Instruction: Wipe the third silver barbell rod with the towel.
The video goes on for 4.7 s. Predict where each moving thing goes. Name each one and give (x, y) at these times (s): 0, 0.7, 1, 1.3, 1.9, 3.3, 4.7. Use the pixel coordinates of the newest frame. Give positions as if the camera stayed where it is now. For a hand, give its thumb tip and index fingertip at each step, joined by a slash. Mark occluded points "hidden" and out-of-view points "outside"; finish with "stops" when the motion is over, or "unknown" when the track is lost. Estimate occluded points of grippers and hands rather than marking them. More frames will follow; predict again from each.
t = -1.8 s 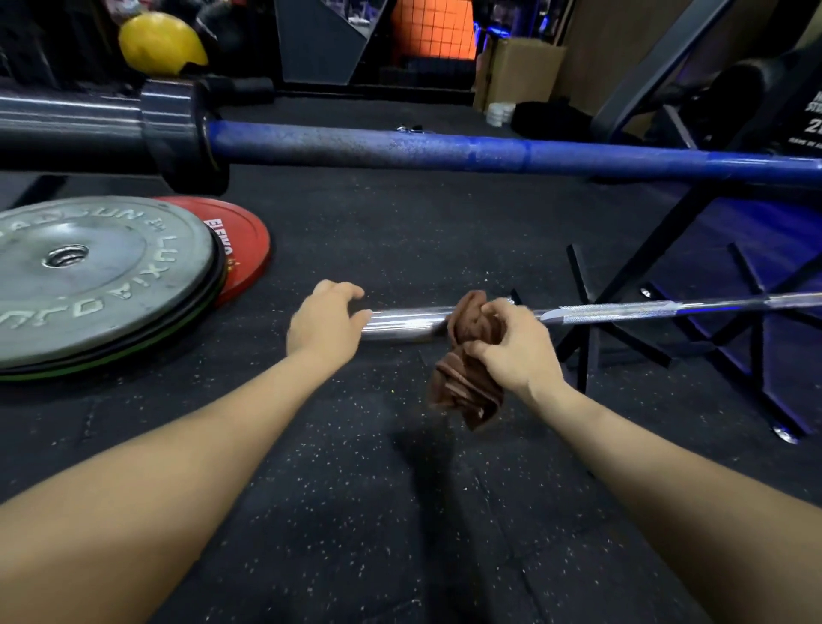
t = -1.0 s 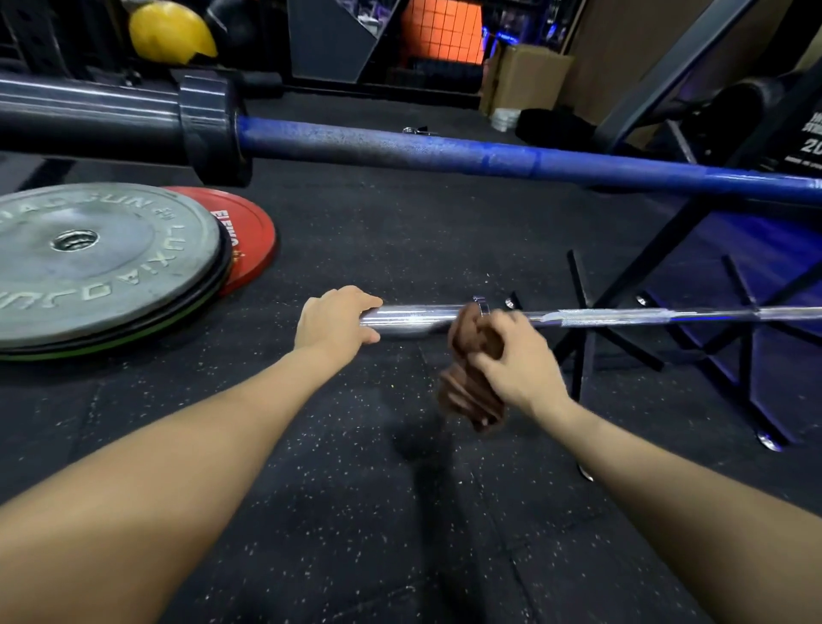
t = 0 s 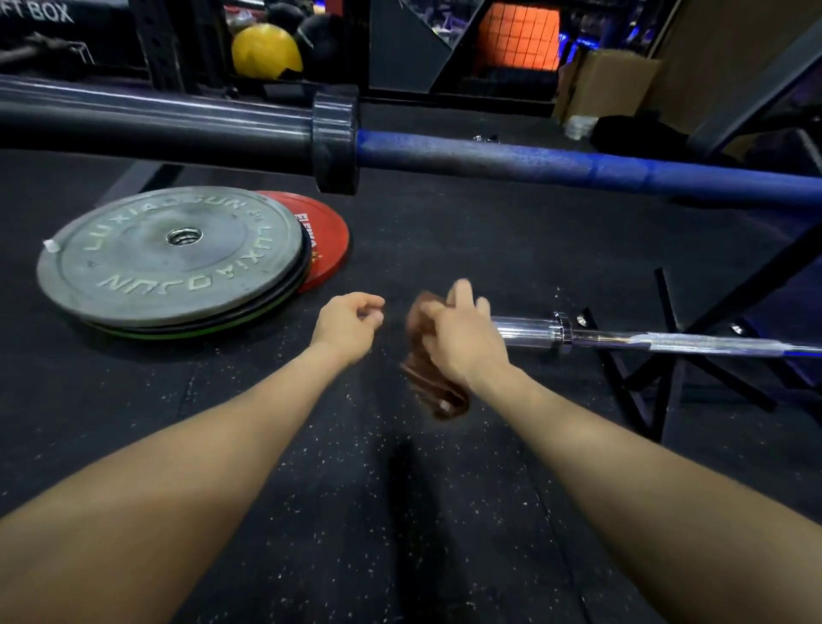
brown towel: (432, 358) (585, 344) (612, 326) (576, 348) (582, 339) (669, 348) (669, 348)
left hand: (376, 312)/(381, 302) (504, 291)/(517, 280) (552, 302)/(553, 284) (556, 330)/(551, 309) (549, 334)/(550, 303) (568, 328)/(545, 308) (606, 327)/(594, 306)
right hand: (430, 333)/(420, 310) (593, 319)/(582, 294) (616, 297)/(628, 272) (576, 355)/(583, 307) (589, 347)/(584, 309) (649, 327)/(629, 322) (646, 336)/(629, 334)

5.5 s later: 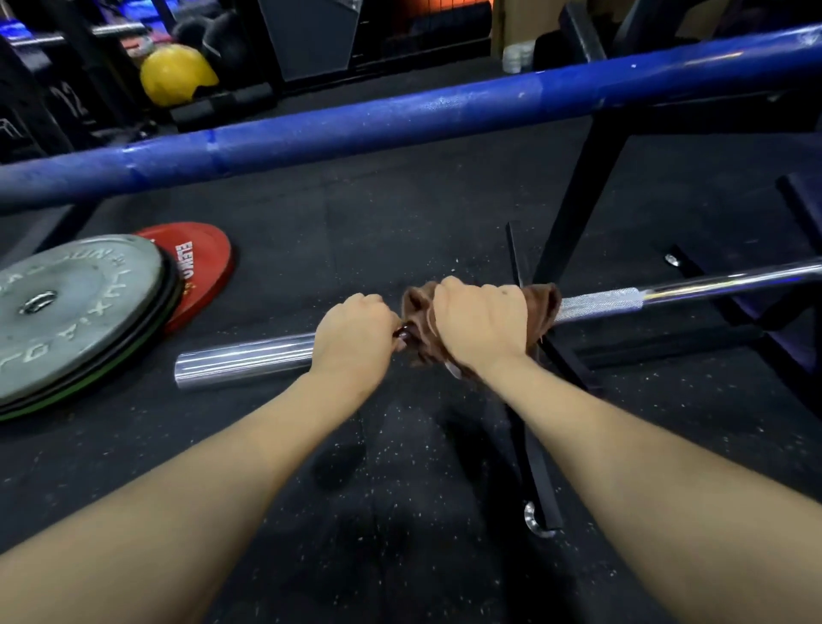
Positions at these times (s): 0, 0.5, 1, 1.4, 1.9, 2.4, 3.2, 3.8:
brown towel: (478, 322) (473, 339) (483, 320) (450, 335) (444, 341) (523, 337) (537, 336) (676, 288)
left hand: (404, 329)/(396, 328) (404, 330)/(399, 325) (403, 335)/(394, 332) (396, 330)/(383, 334) (390, 329)/(384, 325) (453, 318)/(444, 303) (488, 330)/(479, 309) (572, 306)/(553, 294)
right hand: (455, 295)/(452, 310) (442, 293)/(448, 304) (452, 343)/(424, 303) (432, 354)/(415, 343) (427, 336)/(423, 331) (512, 321)/(497, 322) (515, 318)/(504, 327) (629, 299)/(613, 281)

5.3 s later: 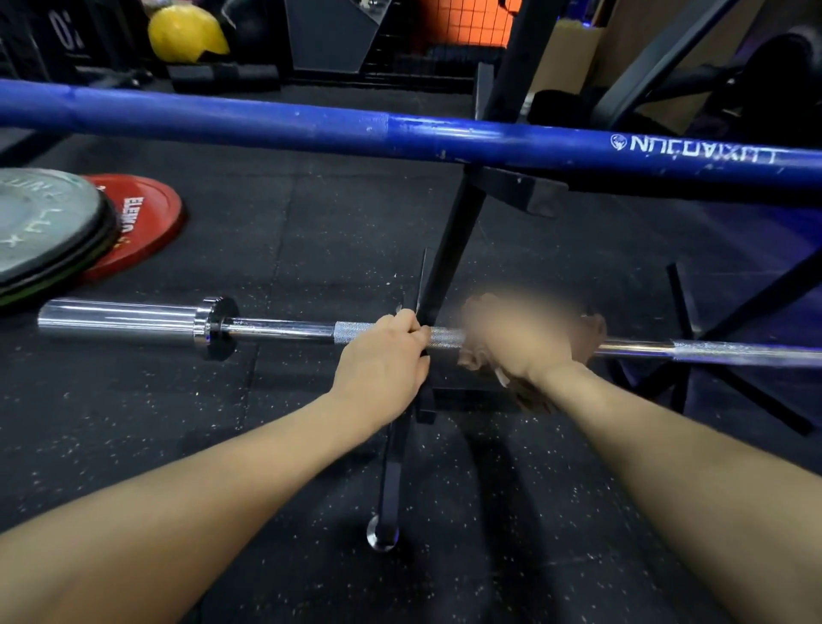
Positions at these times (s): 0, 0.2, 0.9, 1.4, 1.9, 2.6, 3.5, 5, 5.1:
brown towel: (529, 347) (536, 342) (544, 348) (564, 347) (576, 346) (528, 344) (536, 338) (684, 352) (691, 351)
left hand: (429, 343)/(429, 326) (430, 342)/(431, 324) (428, 342)/(426, 325) (429, 342)/(429, 328) (427, 344)/(428, 333) (423, 344)/(428, 335) (425, 346)/(434, 326) (605, 342)/(613, 322) (615, 341)/(616, 325)
right hand: (476, 301)/(479, 310) (479, 351)/(480, 327) (501, 307)/(496, 301) (505, 342)/(507, 321) (529, 340)/(522, 302) (472, 339)/(467, 300) (482, 321)/(478, 307) (629, 344)/(635, 340) (643, 338)/(642, 340)

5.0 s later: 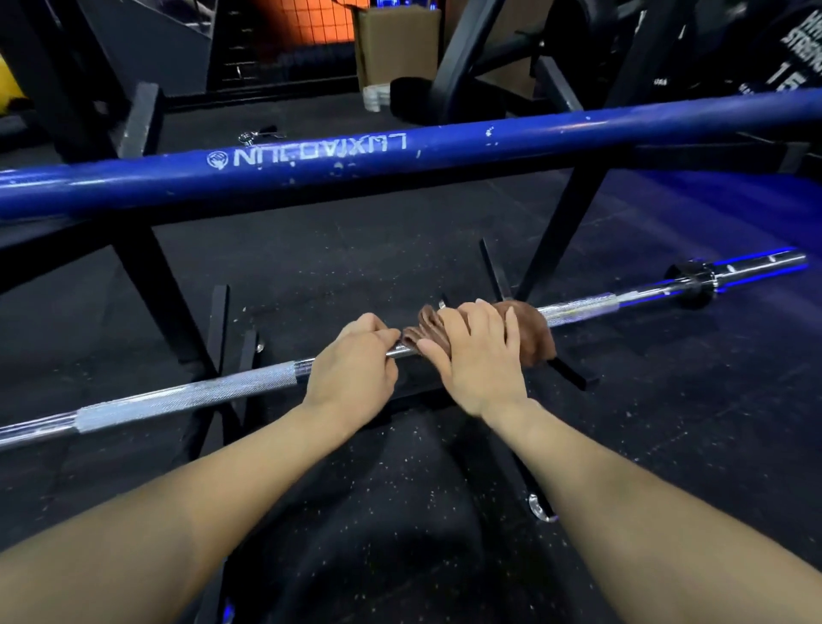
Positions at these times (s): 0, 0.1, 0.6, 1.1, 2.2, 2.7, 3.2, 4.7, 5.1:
brown towel: (482, 332) (487, 331) (495, 323) (494, 326) (496, 324) (490, 323) (487, 324) (481, 362) (447, 368)
left hand: (390, 348)/(403, 322) (401, 343)/(407, 324) (401, 346)/(400, 337) (403, 346)/(394, 343) (384, 341)/(387, 335) (388, 345)/(386, 343) (395, 346)/(385, 344) (445, 358)/(451, 358) (397, 364)/(407, 345)
right hand: (423, 340)/(444, 329) (434, 330)/(449, 328) (442, 303)/(446, 320) (443, 309)/(455, 325) (456, 344)/(451, 304) (444, 322)/(464, 324) (453, 317)/(461, 320) (506, 291)/(458, 326) (497, 372)/(470, 331)

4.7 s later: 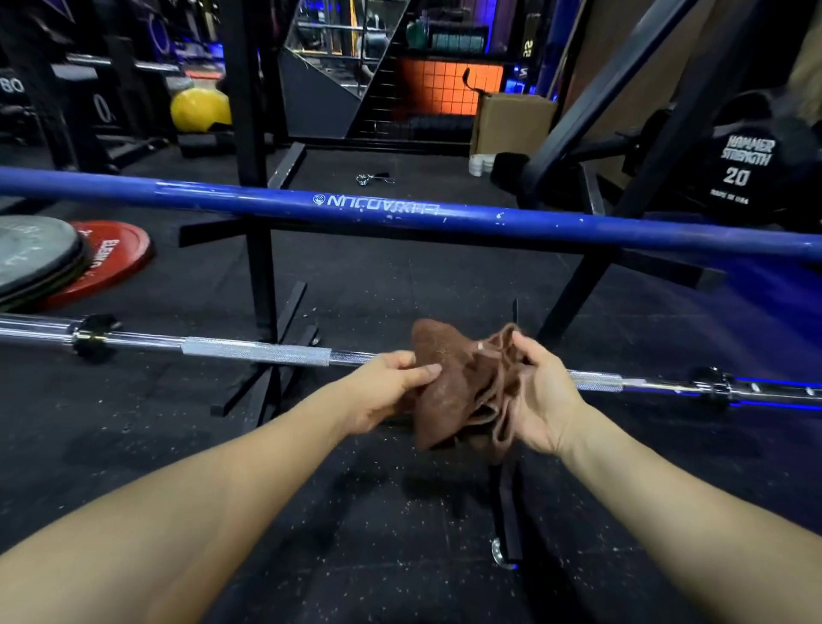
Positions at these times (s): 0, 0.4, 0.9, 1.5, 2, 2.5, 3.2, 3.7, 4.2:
brown towel: (466, 386) (440, 385) (470, 388) (445, 368) (458, 375) (465, 375) (476, 386) (526, 377) (593, 377)
left hand: (439, 375)/(445, 377) (404, 371)/(415, 358) (446, 374)/(438, 344) (442, 340)/(444, 327) (419, 360)/(416, 350) (418, 357)/(415, 349) (416, 358)/(414, 350) (467, 365)/(458, 355) (488, 373)/(480, 353)
right hand: (500, 336)/(456, 353) (478, 399)/(463, 359) (532, 395)/(497, 385) (432, 389)/(444, 337) (469, 363)/(476, 361) (463, 359)/(472, 355) (448, 387)/(462, 343) (555, 398)/(519, 392) (611, 391)/(595, 369)

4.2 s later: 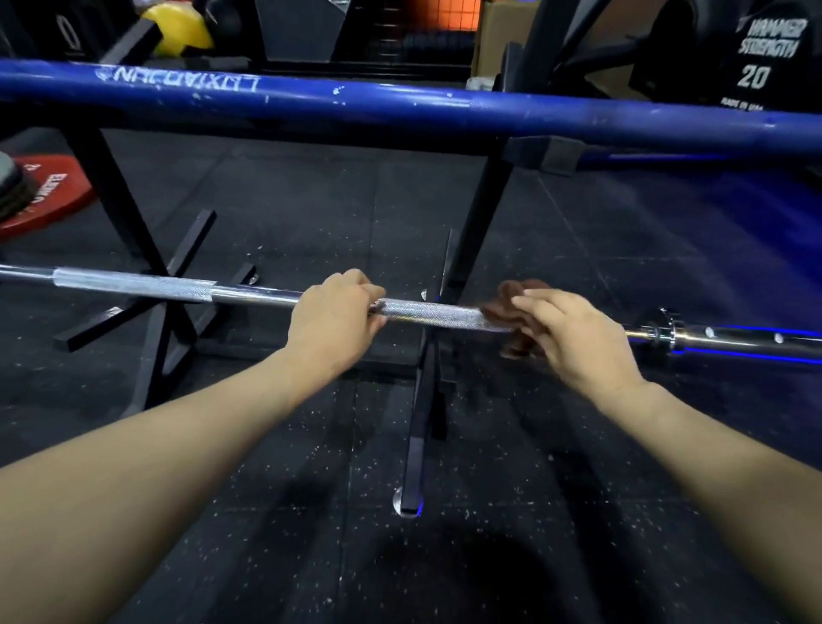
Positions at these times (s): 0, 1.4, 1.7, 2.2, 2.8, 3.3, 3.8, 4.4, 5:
brown towel: (516, 316) (513, 340) (500, 328) (475, 327) (465, 329) (539, 324) (541, 311) (539, 308) (582, 314)
left hand: (385, 309)/(383, 287) (459, 326)/(441, 306) (459, 324)/(442, 303) (444, 314)/(441, 301) (443, 318)/(440, 309) (481, 319)/(493, 291) (489, 329)/(502, 314) (493, 326)/(499, 316) (529, 318)/(526, 306)
right hand: (533, 333)/(520, 308) (526, 287)/(522, 294) (500, 317)/(512, 302) (489, 290)/(495, 291) (472, 295)/(477, 294) (541, 312)/(546, 314) (542, 316)/(549, 313) (523, 327)/(540, 315) (575, 320)/(584, 310)

